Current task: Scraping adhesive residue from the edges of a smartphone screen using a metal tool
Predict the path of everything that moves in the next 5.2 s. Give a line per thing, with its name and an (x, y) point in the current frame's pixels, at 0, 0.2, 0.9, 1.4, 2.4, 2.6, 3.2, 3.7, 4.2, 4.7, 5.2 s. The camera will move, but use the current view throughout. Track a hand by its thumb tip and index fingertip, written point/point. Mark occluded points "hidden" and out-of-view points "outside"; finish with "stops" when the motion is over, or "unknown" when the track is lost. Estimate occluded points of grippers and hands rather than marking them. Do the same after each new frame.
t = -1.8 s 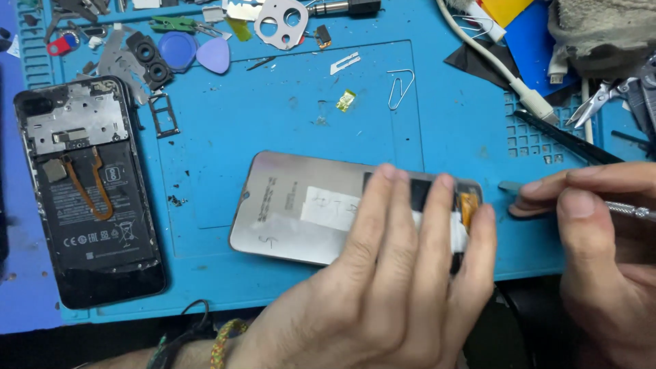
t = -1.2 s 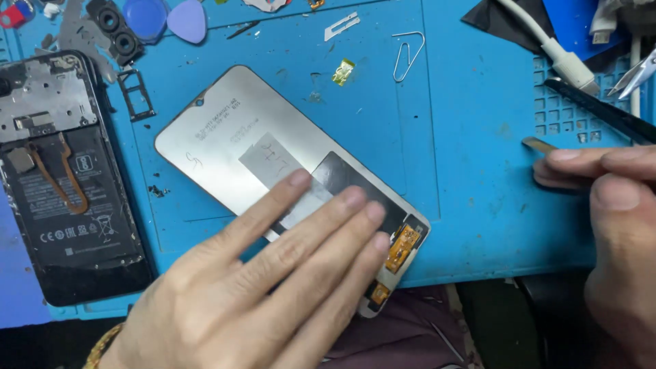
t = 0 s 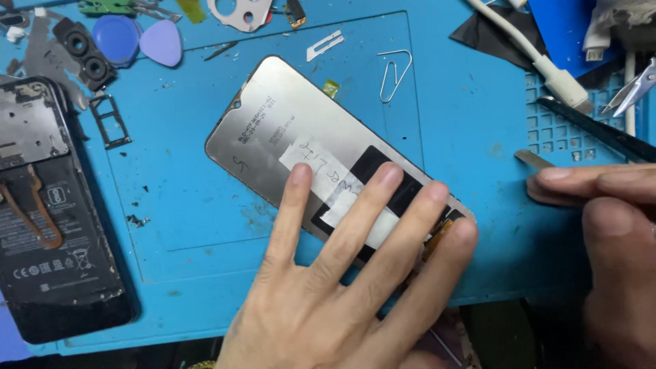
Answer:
smartphone screen panel with silver back: (336, 182) (342, 177) (351, 183) (347, 185) (345, 185) (347, 184) (355, 187) (354, 187) (348, 191) (340, 188) (341, 186)
metal scalpel-style scraping tool: (589, 187) (609, 193) (580, 214) (590, 199) (589, 206) (590, 205) (608, 213) (603, 206) (621, 207) (636, 207) (624, 201)
left hand: (456, 320)/(470, 225) (447, 258)/(469, 223) (456, 255)/(471, 232) (456, 250)/(470, 224) (454, 251)/(470, 226) (453, 253)/(473, 225) (461, 263)/(477, 229) (459, 265)/(477, 227) (454, 271)/(473, 232) (452, 278)/(469, 230) (453, 268)/(469, 230)
right hand: (613, 197)/(595, 177) (606, 189)/(582, 174) (545, 229)/(506, 202) (529, 184)/(500, 192) (522, 200)/(486, 198) (516, 194)/(488, 203) (517, 196)/(496, 203) (514, 186)/(505, 198) (520, 187)/(506, 201) (527, 194)/(589, 193) (521, 184)/(565, 197)

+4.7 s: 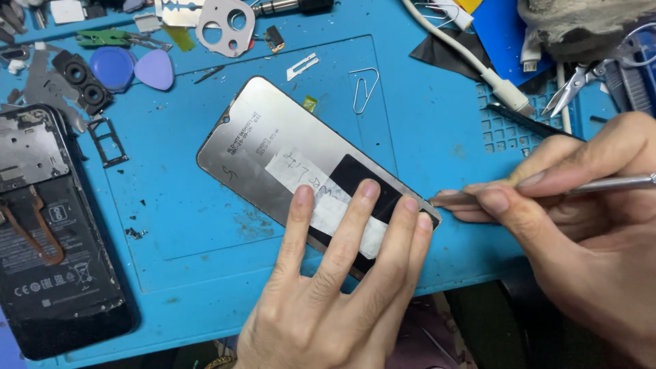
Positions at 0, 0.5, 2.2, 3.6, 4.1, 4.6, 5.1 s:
smartphone screen panel with silver back: (318, 189) (319, 187) (314, 180) (319, 174) (319, 183) stops
metal scalpel-style scraping tool: (567, 189) (557, 185) (551, 177) hidden (553, 164) (554, 187) (560, 187)
left hand: (418, 260)/(432, 218) (419, 251)/(432, 218) (422, 237)/(430, 211) (422, 238)/(437, 207) (421, 248)/(437, 217) (423, 245)/(437, 214) (421, 255)/(437, 219)
right hand: (482, 185)/(531, 180) (476, 176)/(512, 184) (467, 169)/(480, 188) unknown

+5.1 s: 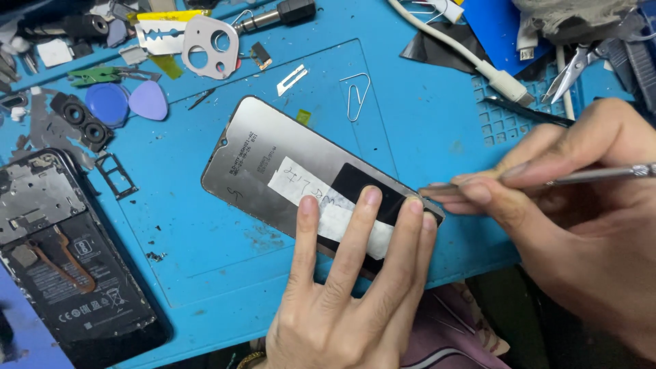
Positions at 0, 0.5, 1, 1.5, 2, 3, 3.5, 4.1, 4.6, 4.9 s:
metal scalpel-style scraping tool: (556, 179) (555, 175) (542, 168) (533, 167) (524, 160) (520, 145) (539, 164) (530, 152) (512, 145) (519, 151)
left hand: (420, 256)/(435, 217) (419, 260)/(435, 218) (415, 266)/(432, 220) (411, 260)/(428, 219) (410, 267)/(424, 223) (414, 270)/(427, 219) (385, 263)/(403, 224) (380, 247)/(396, 228) (379, 245)/(396, 227) (385, 247)/(394, 225)
right hand: (456, 176)/(514, 163) (458, 172)/(517, 163) (453, 167)/(511, 155) (449, 160)/(505, 154) (446, 159)/(504, 151) (427, 150)/(490, 150) (446, 159)/(506, 162) (439, 158)/(497, 153) (427, 152)/(488, 151) (430, 154)/(487, 154)

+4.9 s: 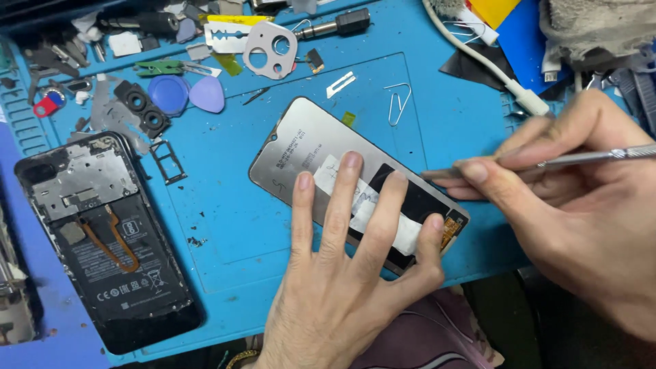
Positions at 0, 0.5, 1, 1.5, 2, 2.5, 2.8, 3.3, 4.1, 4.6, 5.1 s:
metal scalpel-style scraping tool: (549, 161) (541, 158) (544, 160) (542, 153) (532, 144) (531, 147) (547, 154) (544, 155) (539, 147) (533, 139) (512, 126)
left hand: (421, 242)/(435, 221) (430, 231)/(435, 213) (433, 228)/(432, 213) (431, 231)/(436, 214) (427, 231)/(436, 215) (429, 230)/(435, 213) (431, 230)/(437, 214) (432, 231)/(437, 215) (428, 231)/(435, 216) (428, 231)/(434, 214) (422, 232)/(429, 216)
right hand: (466, 161)/(520, 163) (460, 158)/(517, 162) (466, 160)/(522, 161) (459, 157)/(513, 156) (446, 150)/(502, 149) (449, 152)/(508, 154) (457, 156)/(514, 158) (457, 152)/(516, 160) (458, 152)/(515, 151) (443, 142)/(507, 149) (432, 135)/(493, 137)

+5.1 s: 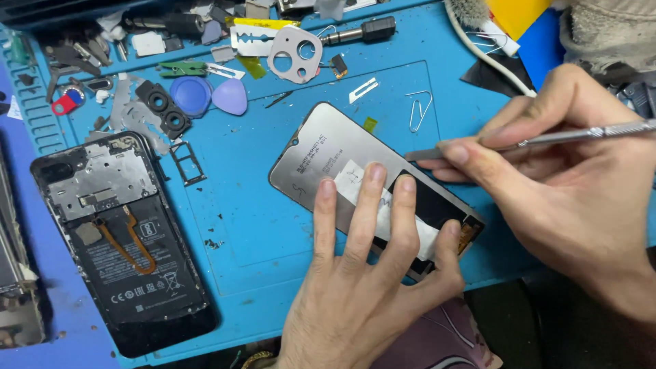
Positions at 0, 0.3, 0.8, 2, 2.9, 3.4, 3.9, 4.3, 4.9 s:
metal scalpel-style scraping tool: (535, 140) (539, 149) (530, 140) (535, 125) (526, 130) (528, 133) (536, 140) (534, 123) (562, 135)
right hand: (454, 146)/(517, 151) (456, 150)/(513, 152) (451, 146)/(512, 147) (442, 138)/(507, 138) (445, 132)/(505, 135) (437, 135)/(504, 138) (445, 138)/(509, 142) (443, 134)/(507, 139) (452, 141)/(518, 149)

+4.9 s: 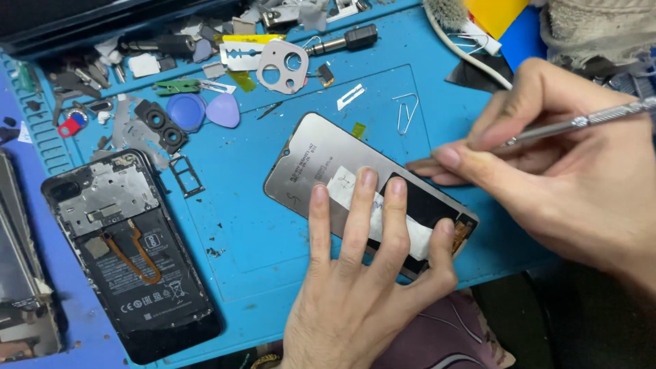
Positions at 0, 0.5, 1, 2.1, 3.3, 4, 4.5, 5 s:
metal scalpel-style scraping tool: (536, 133) (544, 135) (548, 136) (546, 148) (546, 147) (545, 138) (552, 154) (557, 146)
right hand: (433, 144)/(494, 149) (445, 151)/(500, 154) (448, 150)/(507, 153) (450, 153)/(509, 154) (450, 153)/(507, 157) (451, 149)/(510, 155) (468, 158)/(526, 155) (457, 156)/(514, 158)

